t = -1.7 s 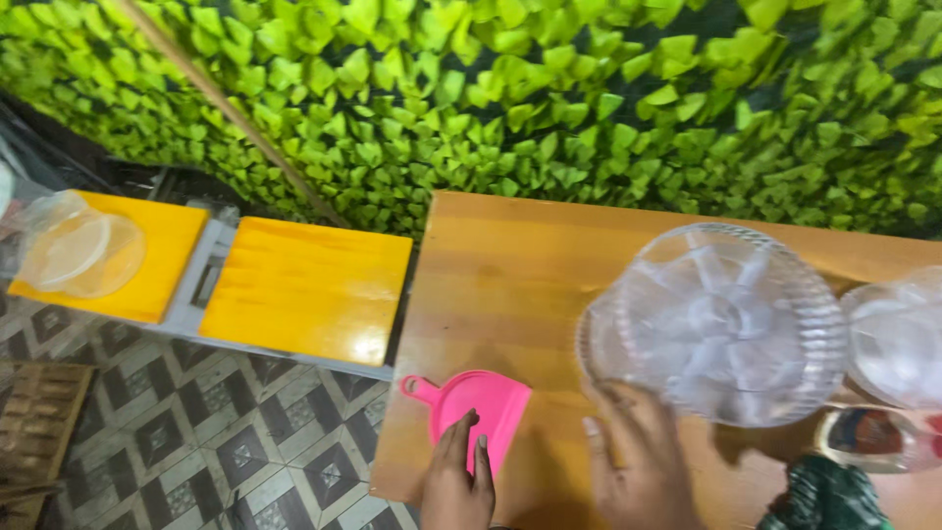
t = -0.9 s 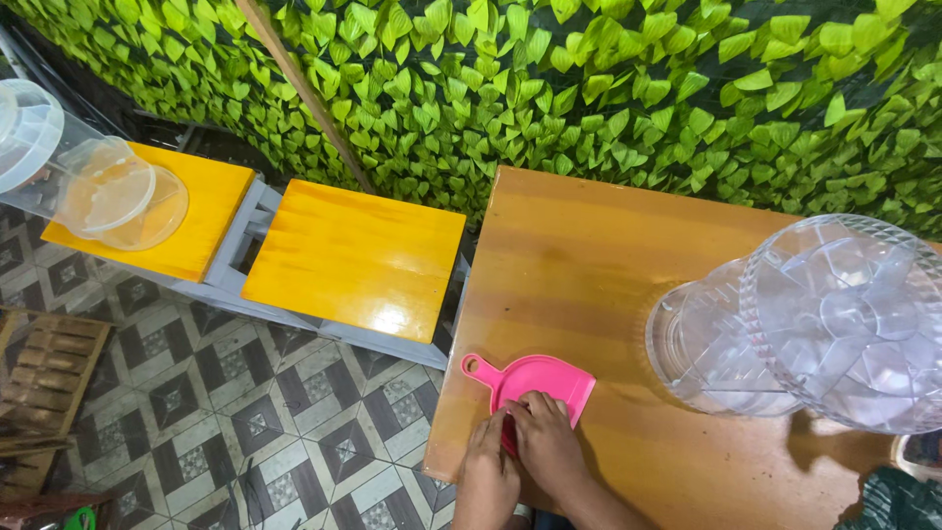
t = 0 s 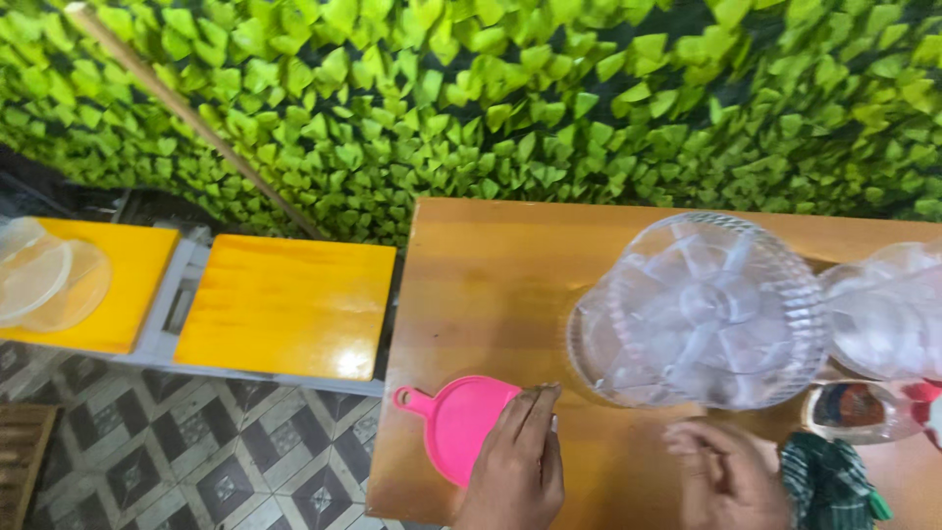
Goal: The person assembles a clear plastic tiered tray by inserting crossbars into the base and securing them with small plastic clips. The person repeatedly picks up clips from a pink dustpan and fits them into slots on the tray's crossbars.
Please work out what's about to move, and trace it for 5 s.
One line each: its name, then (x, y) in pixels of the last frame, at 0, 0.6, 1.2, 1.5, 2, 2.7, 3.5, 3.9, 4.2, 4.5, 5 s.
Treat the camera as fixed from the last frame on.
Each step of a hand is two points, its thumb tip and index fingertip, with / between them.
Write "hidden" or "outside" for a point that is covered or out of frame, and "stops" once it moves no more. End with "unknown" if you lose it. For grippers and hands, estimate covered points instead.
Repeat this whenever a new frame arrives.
clear plastic tiered tray: (709, 315) (722, 311) (724, 302) (744, 294) (717, 311) (751, 300) (743, 304) (741, 303) stops
small clear plastic clip: hidden (778, 371) (782, 353) (796, 347) (818, 336) (804, 298) (796, 310) stops
left hand: (549, 430)/(550, 390) (774, 425)/(799, 367) (780, 405)/(790, 354) (755, 367)/(755, 311) (627, 294)/(606, 252) (700, 335)/(676, 278) (820, 404)/(796, 344) (812, 405)/(775, 357) (814, 391)/(773, 360) (814, 392)/(771, 353) (819, 392)/(769, 352)
right hand: (688, 437)/(689, 419) (817, 397)/(810, 373) (827, 394)/(798, 353) (820, 383)/(804, 359) (826, 345)/(811, 337) (813, 301)/(801, 299) (827, 337)/(811, 309) (850, 351)/(811, 300) (859, 360)/(813, 302) stops

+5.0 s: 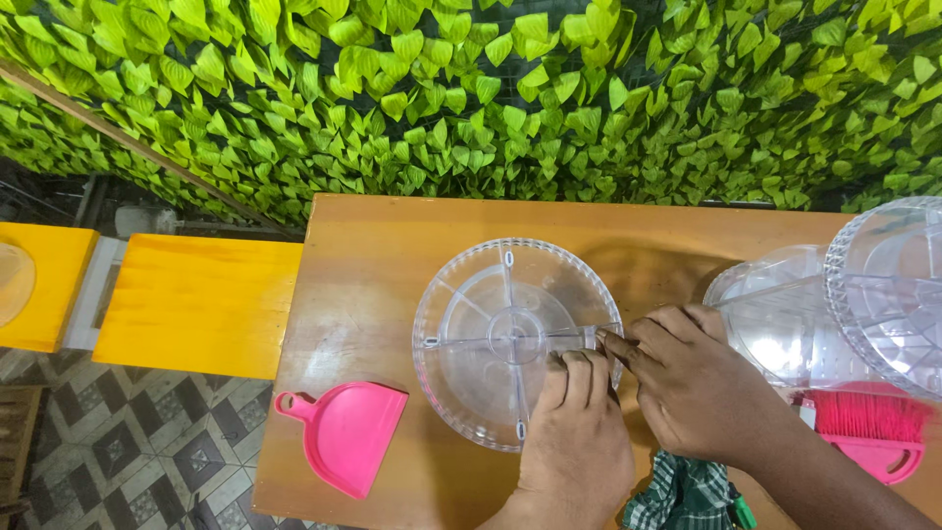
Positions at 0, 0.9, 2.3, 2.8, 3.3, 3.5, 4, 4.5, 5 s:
left hand: (611, 424)/(579, 379) (608, 424)/(583, 393) (620, 422)/(592, 379) (617, 421)/(587, 378) (596, 413)/(593, 372) (594, 414)/(598, 376) (573, 412)/(587, 352) (570, 408)/(580, 353) (580, 401)/(587, 339)
right hand: (642, 388)/(606, 332) (642, 384)/(611, 334) (647, 397)/(636, 357) (646, 388)/(636, 353) (645, 382)/(622, 340) (640, 378)/(622, 340) (635, 387)/(617, 350) (634, 391)/(622, 360) (643, 388)/(622, 357)

